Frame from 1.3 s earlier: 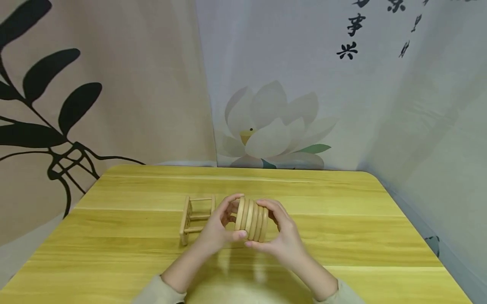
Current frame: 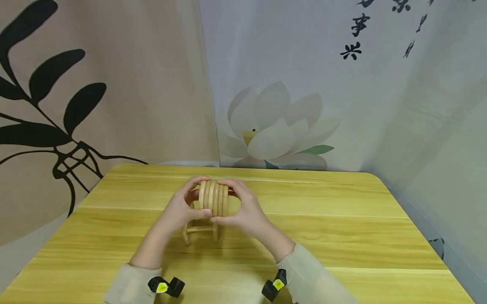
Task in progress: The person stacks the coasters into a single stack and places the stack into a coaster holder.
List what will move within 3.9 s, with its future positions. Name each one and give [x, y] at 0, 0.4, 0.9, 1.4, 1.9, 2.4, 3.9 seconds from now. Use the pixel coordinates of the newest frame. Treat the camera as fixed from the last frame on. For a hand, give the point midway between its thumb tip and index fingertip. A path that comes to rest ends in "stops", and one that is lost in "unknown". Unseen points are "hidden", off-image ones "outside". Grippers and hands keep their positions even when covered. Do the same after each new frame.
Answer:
stack of round wooden coasters: [214, 199] [205, 197] [200, 197] [200, 199] [200, 201] [201, 205] [202, 213]
left hand: [207, 194] [199, 192] [194, 193] [194, 195] [193, 197] [195, 200] [199, 206]
right hand: [209, 200] [201, 197] [195, 199] [195, 200] [195, 202] [197, 205] [198, 209]

